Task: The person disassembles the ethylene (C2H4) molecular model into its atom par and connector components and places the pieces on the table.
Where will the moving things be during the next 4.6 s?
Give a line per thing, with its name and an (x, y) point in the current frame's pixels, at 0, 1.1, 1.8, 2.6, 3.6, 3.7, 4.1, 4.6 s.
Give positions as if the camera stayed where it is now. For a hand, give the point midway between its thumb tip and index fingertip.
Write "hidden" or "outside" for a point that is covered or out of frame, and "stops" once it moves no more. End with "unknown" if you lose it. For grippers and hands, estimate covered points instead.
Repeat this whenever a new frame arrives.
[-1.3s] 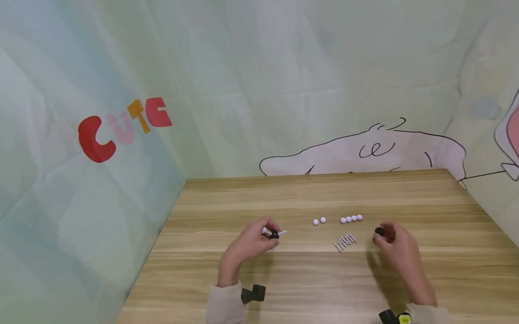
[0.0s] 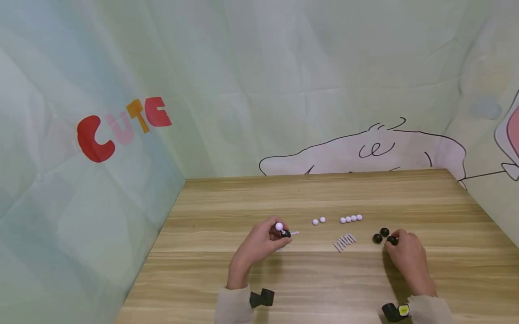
black atom ball: (286, 234) (288, 233) (288, 234) (288, 234) (309, 237) (310, 237) (310, 239) (297, 234)
white atom ball: (279, 226) (280, 225) (281, 226) (282, 225) (303, 227) (305, 227) (304, 228) (292, 223)
short white connector rod: (294, 233) (296, 233) (298, 234) (298, 233) (318, 239) stops
short white connector rod: (283, 231) (284, 230) (285, 231) (286, 231) (307, 233) (307, 234) (307, 235) (295, 231)
left hand: (279, 235) (282, 234) (282, 235) (282, 234) (301, 238) (301, 239) (303, 240) (288, 235)
right hand: (380, 238) (380, 238) (380, 237) (382, 231) (309, 236) (308, 238) (307, 241) (315, 243)

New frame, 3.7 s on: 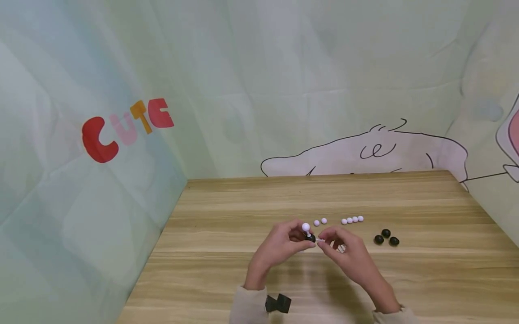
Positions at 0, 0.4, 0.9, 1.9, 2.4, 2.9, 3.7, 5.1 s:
black atom ball: (311, 238) (311, 239) (298, 234) (287, 231) (292, 234) (297, 236) (298, 234) (302, 242)
white atom ball: (306, 227) (305, 228) (293, 224) (280, 221) (286, 222) (293, 223) (313, 234) (318, 243)
white atom ball: hidden hidden hidden hidden hidden (286, 250) (285, 232) (293, 237)
short white connector rod: (319, 239) (318, 242) (321, 242) (336, 252) stops
short white connector rod: (308, 234) (308, 236) (296, 231) (284, 227) (289, 230) (296, 230) (305, 234) (311, 243)
left hand: (302, 239) (304, 240) (289, 235) (280, 232) (285, 235) (291, 237) (295, 236) (298, 244)
right hand: (308, 238) (307, 241) (316, 243) (327, 251) (326, 252) (327, 253) (325, 239) (305, 240)

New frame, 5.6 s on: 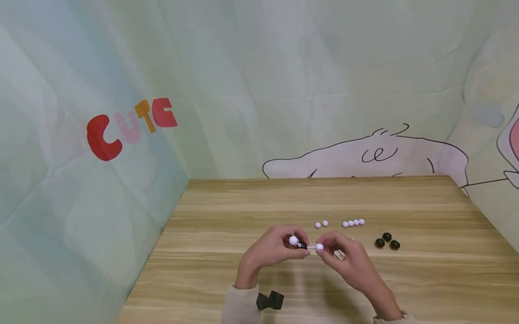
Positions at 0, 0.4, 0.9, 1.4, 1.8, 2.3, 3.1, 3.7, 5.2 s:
black atom ball: (302, 247) (274, 231) (291, 238) (295, 241) (296, 241) (294, 242) (291, 242) (291, 237) (294, 241)
white atom ball: (319, 248) (344, 235) (327, 230) (314, 231) (311, 232) (308, 229) (307, 228) hidden (308, 229)
white atom ball: (293, 240) (261, 228) (281, 232) (286, 235) (287, 235) (286, 236) (283, 236) (283, 230) (285, 231)
short white connector rod: (311, 247) (282, 230) (300, 239) (305, 242) (305, 243) (303, 244) (301, 244) (301, 237) (301, 244)
short white connector rod: (298, 245) (269, 231) (287, 237) stops
left hand: (298, 248) (273, 233) (286, 239) (291, 242) (291, 243) (289, 243) (287, 243) (285, 236) (286, 242)
right hand: (307, 246) (331, 233) (315, 228) (303, 229) (299, 230) (296, 228) (296, 227) (294, 223) (294, 242)

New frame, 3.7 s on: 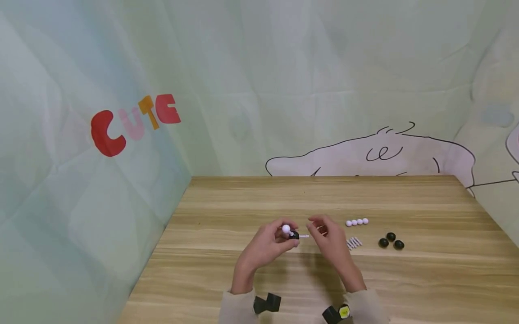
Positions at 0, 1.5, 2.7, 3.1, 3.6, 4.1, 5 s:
black atom ball: (294, 236) (297, 240) (302, 245) (301, 245) (301, 246) (289, 237) (275, 233)
white atom ball: (286, 229) (288, 229) (294, 234) (293, 234) (294, 234) (281, 228) (267, 223)
short white connector rod: (304, 236) (304, 243) (308, 249) (308, 250) (309, 249) (321, 242) (339, 252)
short white connector rod: (291, 234) (293, 236) (298, 240) (297, 240) (298, 241) (285, 234) (271, 230)
left hand: (289, 235) (289, 240) (293, 247) (293, 247) (293, 247) (281, 239) (269, 236)
right hand: (297, 221) (297, 241) (301, 248) (301, 248) (301, 248) (315, 244) (331, 251)

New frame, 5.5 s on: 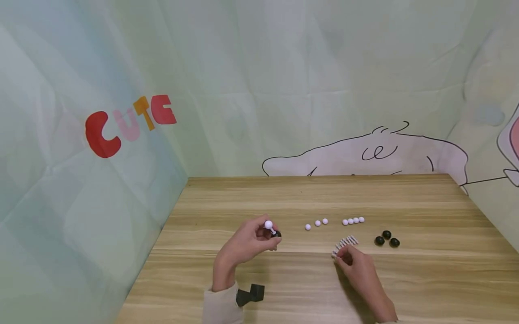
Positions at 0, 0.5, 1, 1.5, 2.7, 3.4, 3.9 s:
black atom ball: (277, 234) (278, 235) (282, 236) (288, 238) (298, 246) (294, 248) (273, 237)
white atom ball: (268, 224) (270, 225) (274, 226) (290, 225) (314, 249) (313, 252) (328, 232)
short white connector rod: (272, 231) (274, 232) (278, 232) (289, 232) (306, 249) (304, 251) (283, 236)
left hand: (269, 237) (271, 238) (275, 237) (282, 236) (297, 250) (288, 250) (273, 239)
right hand: (325, 256) (327, 256) (328, 256) (328, 252) (301, 247) (303, 249) (315, 229)

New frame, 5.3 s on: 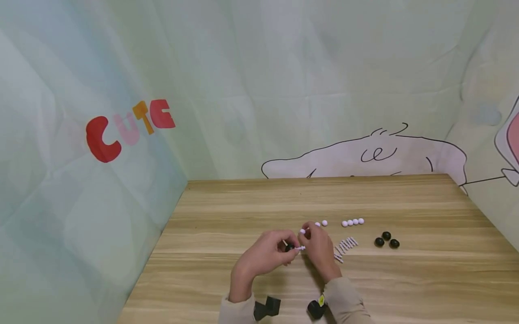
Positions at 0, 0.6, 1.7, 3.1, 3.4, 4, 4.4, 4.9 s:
black atom ball: (289, 248) (288, 248) (289, 245) (283, 249) (272, 243) (281, 245) stops
short white connector rod: (300, 248) (299, 248) (299, 247) (311, 246) (329, 237) (333, 248) (335, 257) (335, 262)
left hand: (288, 250) (287, 250) (285, 246) (277, 249) (269, 244) (276, 247) stops
right hand: (292, 230) (291, 230) (291, 235) (305, 245) (322, 237) (324, 248) (327, 259) (326, 262)

